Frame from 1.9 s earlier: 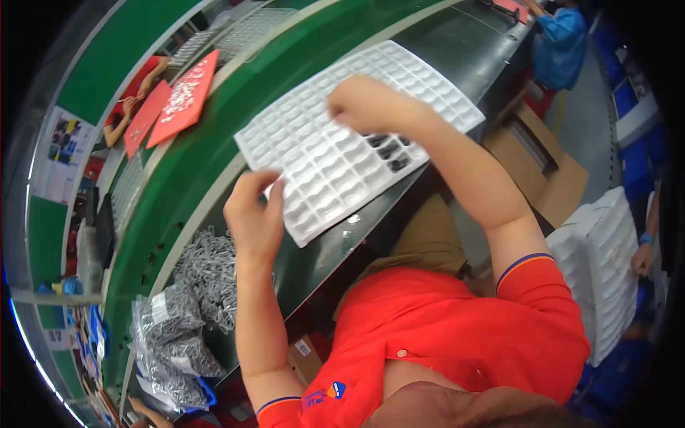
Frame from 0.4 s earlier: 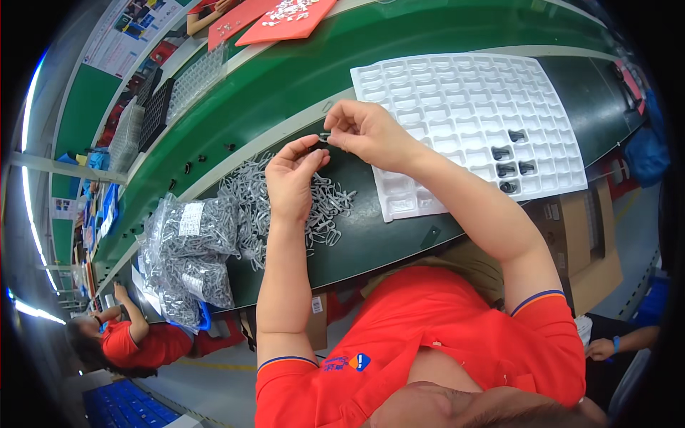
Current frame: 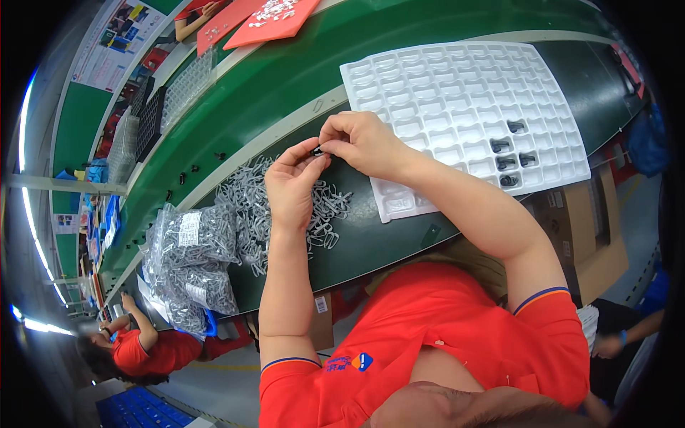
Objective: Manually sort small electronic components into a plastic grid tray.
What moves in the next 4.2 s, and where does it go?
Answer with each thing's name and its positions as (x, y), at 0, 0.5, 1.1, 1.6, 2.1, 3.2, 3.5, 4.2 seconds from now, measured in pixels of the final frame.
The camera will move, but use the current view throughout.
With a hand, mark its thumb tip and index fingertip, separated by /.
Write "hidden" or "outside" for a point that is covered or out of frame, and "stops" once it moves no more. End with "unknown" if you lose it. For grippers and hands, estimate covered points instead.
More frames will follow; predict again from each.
small black plastic component: (317, 152) (309, 156) (292, 63) hidden hidden (211, 160) stops
small black plastic component: (516, 126) (516, 126) (516, 126) (512, 122) (510, 113) (311, 146) (318, 148) hidden
gray plastic loop clip: hidden hidden hidden hidden (491, 40) (312, 145) (315, 149) hidden
left hand: (322, 157)/(316, 141) (307, 155)/(306, 146) (312, 66)/(304, 58) (491, 105)/(493, 99) (486, 97)/(487, 92) (318, 151)/(312, 135) (313, 153)/(312, 141) (382, 102)/(381, 88)
right hand: (327, 145)/(330, 143) (321, 144)/(320, 134) (331, 94)/(325, 89) (515, 72)/(524, 66) (488, 55)/(492, 52) (323, 140)/(328, 139) (321, 148)/(325, 140) (337, 206)/(324, 198)

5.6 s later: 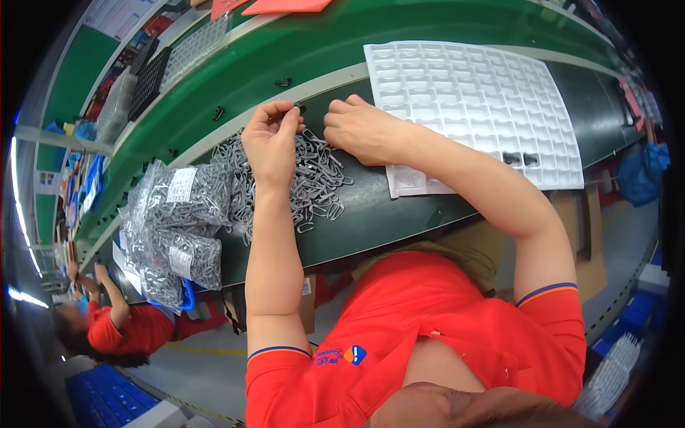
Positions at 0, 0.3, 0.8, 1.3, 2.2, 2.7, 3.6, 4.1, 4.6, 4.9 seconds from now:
small black plastic component: (300, 110) (318, 114) (324, 119) (311, 92) (276, 87) stops
small black plastic component: (512, 158) (512, 158) (512, 158) (512, 158) (393, 124) (313, 114) (331, 114) (325, 119) (283, 70) (272, 79)
gray plastic loop clip: hidden (326, 111) (325, 120) (311, 92) hidden hidden hidden hidden hidden hidden
gray plastic loop clip: hidden hidden hidden hidden hidden (333, 106) (331, 115) (324, 119) hidden hidden
left hand: (294, 108)/(291, 104) (318, 120)/(315, 108) (328, 125)/(324, 110) (299, 99)/(303, 88) (512, 155)/(513, 152) (307, 109)/(303, 104) (332, 120)/(329, 104) (324, 123)/(326, 113) (275, 76)/(273, 67) (377, 76)/(380, 63)
right hand: (345, 142)/(339, 140) (336, 112)/(333, 108) (335, 119)/(342, 115) (347, 142)/(347, 131) (345, 132)/(344, 125) (344, 115)/(345, 114) (340, 112)/(345, 111) (332, 117)/(335, 109) (345, 181)/(346, 178) (326, 186)/(329, 179)

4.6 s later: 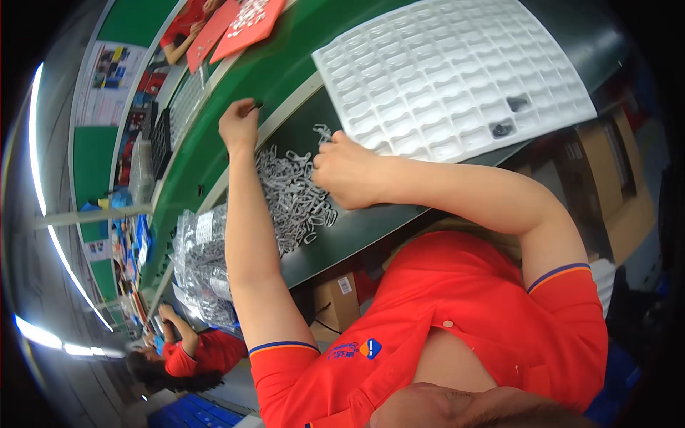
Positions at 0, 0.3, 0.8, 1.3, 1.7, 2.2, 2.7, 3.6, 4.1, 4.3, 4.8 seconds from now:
small black plastic component: (257, 106) (252, 116) (244, 132) stops
small black plastic component: (501, 129) (501, 129) (422, 126) (340, 132) (285, 140) (289, 140) (295, 144) hidden hidden hidden (245, 135)
small black plastic component: (518, 103) (518, 103) (518, 103) (518, 103) (518, 103) (518, 103) (518, 103) (518, 103) (463, 63) (288, 83) (296, 131)
left hand: (253, 113)/(249, 106) (325, 83)/(324, 70) (486, 126)/(493, 124) (393, 90)/(394, 83) (284, 145)/(277, 138) (298, 144)/(289, 129) (297, 149)/(291, 135) (495, 93)/(499, 82) (457, 79)/(456, 69) (283, 87)/(280, 82) (301, 136)/(295, 124)
right hand: (333, 189)/(335, 185) (323, 196)/(325, 189) (314, 191)/(322, 181) (319, 150)/(316, 146) (293, 138)/(293, 133) (296, 134)/(301, 131) (300, 138)/(302, 129) (334, 165)/(339, 157) (309, 143)/(301, 139) (311, 135)/(312, 133) (309, 124)/(309, 121)

